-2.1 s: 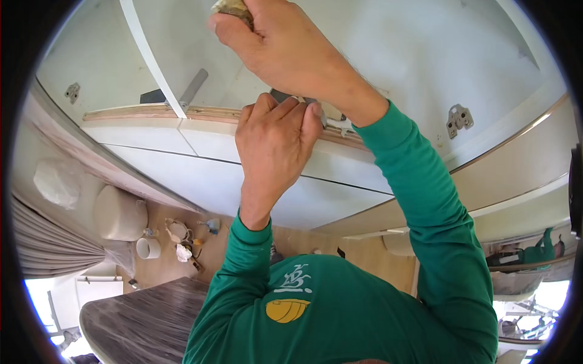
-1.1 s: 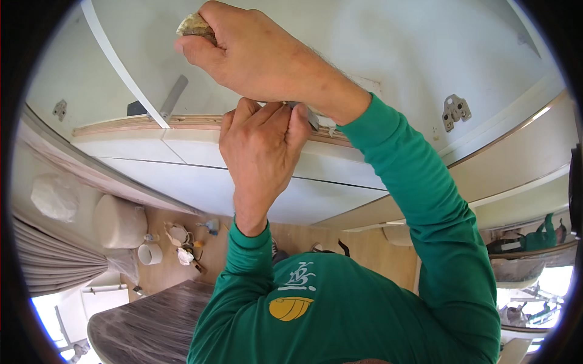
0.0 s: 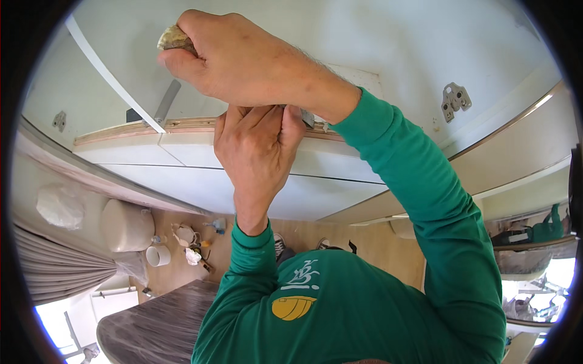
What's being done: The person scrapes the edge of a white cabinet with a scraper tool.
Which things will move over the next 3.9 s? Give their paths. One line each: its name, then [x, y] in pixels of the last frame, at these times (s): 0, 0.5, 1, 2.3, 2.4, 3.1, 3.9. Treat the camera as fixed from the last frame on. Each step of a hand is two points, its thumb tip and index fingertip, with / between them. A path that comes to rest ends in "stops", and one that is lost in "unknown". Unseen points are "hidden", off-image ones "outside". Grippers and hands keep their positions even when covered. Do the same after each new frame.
wooden-handled chisel scraper: [182, 41] [178, 68] [181, 88] [491, 195] [492, 195] [486, 160] [406, 76]
left hand: [295, 105]/[288, 107] [296, 107]/[278, 107] [292, 113]/[274, 109] [338, 93]/[342, 84] [347, 89]/[352, 79] [327, 96]/[326, 90] [338, 103]/[326, 101]
right hand: [172, 62]/[193, 53] [170, 86]/[194, 73] [169, 105]/[186, 90] [546, 198]/[534, 147] [547, 198]/[536, 146] [544, 157]/[529, 117] [490, 77]/[493, 43]

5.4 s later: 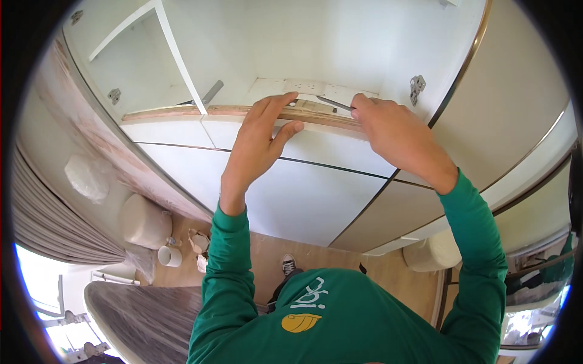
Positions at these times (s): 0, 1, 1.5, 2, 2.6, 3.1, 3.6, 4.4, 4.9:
wooden-handled chisel scraper: [351, 109] [327, 92] [333, 102] [333, 103] [329, 106] [332, 104] stops
left hand: [303, 120]/[294, 95] [315, 88]/[313, 92] [319, 132]/[317, 91] [384, 127]/[371, 92] [400, 90]/[357, 82] [406, 88]/[364, 82] [400, 81]/[360, 84] [388, 80]/[361, 91] [387, 81]/[363, 90]
right hand: [361, 117]/[366, 119] [332, 84]/[344, 91] [338, 88]/[355, 97] [346, 94]/[351, 95] [363, 95]/[356, 91] [366, 93]/[358, 84] [369, 87]/[359, 82] [368, 87]/[357, 86] [372, 88]/[361, 89]

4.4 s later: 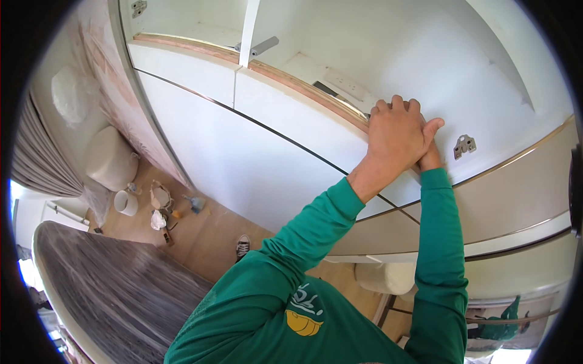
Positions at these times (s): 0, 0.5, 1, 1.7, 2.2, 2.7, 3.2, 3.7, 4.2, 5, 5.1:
wooden-handled chisel scraper: [371, 117] [372, 117] [374, 119] [373, 120] [368, 117] [364, 114] [359, 111] [374, 118] [359, 117] [368, 124] [368, 124]
left hand: [439, 122]/[406, 117] [437, 122]/[407, 117] [436, 124]/[409, 112] [436, 124]/[410, 109] [416, 116]/[393, 97] [392, 127]/[385, 116] [396, 134]/[389, 131] [407, 134]/[401, 133] [399, 133]/[394, 132] [415, 148]/[403, 135] [413, 150]/[402, 136]
right hand: [411, 116]/[398, 108] [414, 119]/[400, 113] [423, 118]/[404, 109] [418, 117]/[402, 112] [395, 114]/[392, 116] [389, 105]/[389, 106] [400, 107]/[404, 111] [405, 116]/[413, 119] [407, 112]/[410, 116] [413, 118]/[416, 120] [413, 118]/[418, 122]

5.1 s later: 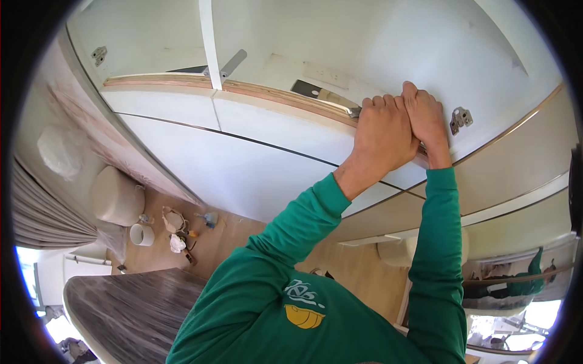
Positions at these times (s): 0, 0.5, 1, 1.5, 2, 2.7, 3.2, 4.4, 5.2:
wooden-handled chisel scraper: [358, 112] [348, 109] [362, 108] [358, 106] [355, 106] [352, 109] [354, 105] [336, 101] [344, 104]
left hand: [408, 130]/[394, 119] [404, 130]/[389, 114] [418, 120]/[399, 108] [410, 110]/[393, 106] [408, 112]/[392, 107] [404, 112]/[392, 113] [398, 114]/[392, 112] [390, 116]/[377, 106] [391, 117]/[381, 111]
right hand: [402, 97]/[408, 99] [403, 86]/[401, 104] [413, 74]/[414, 96] [403, 74]/[404, 88] [401, 78]/[401, 93] [396, 82]/[406, 93] [398, 77]/[403, 87] [382, 81]/[390, 90] [392, 90]/[393, 91]

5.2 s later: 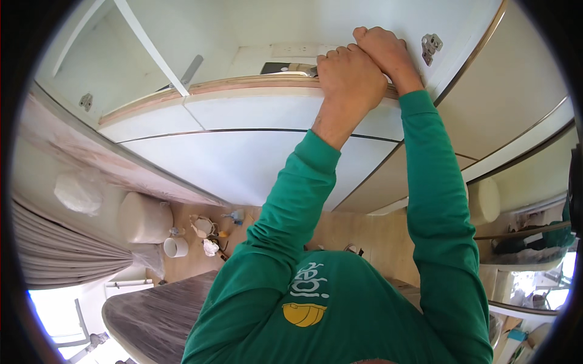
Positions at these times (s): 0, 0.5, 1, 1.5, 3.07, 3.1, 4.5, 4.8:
right hand: [362, 43]/[365, 44] [363, 37]/[371, 41] [366, 40]/[374, 45] [362, 36]/[370, 48] [368, 36]/[376, 46] [368, 36]/[376, 47] [368, 37]/[374, 43] [366, 29]/[374, 49]

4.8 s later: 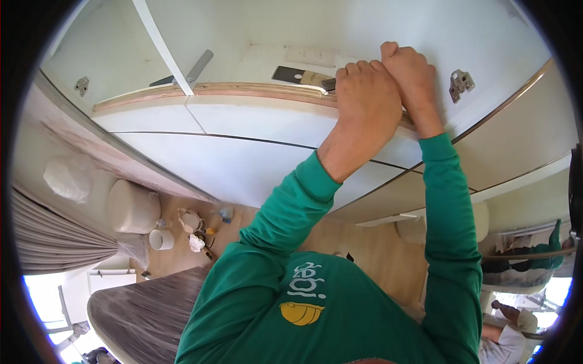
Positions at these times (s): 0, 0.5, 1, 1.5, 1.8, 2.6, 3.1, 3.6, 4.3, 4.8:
wooden-handled chisel scraper: [332, 85] [329, 92] [326, 87] [338, 87] [337, 91] [332, 94] [327, 92] [333, 102] [330, 88] [329, 93]
left hand: [377, 91]/[372, 86] [377, 94]/[372, 90] [376, 92]/[372, 85] [442, 97]/[381, 56] [444, 102]/[380, 51] [441, 106]/[378, 57] [439, 108]/[376, 53] [450, 110]/[383, 51] [438, 113]/[377, 58] [435, 116]/[374, 51]
right hand: [389, 47]/[393, 68] [390, 52]/[393, 75] [385, 48]/[387, 65] [387, 63]/[397, 73] [386, 66]/[398, 77] [377, 70]/[393, 82] [370, 68]/[385, 77] [382, 65]/[396, 76] [378, 68]/[392, 75] [374, 73]/[385, 76]

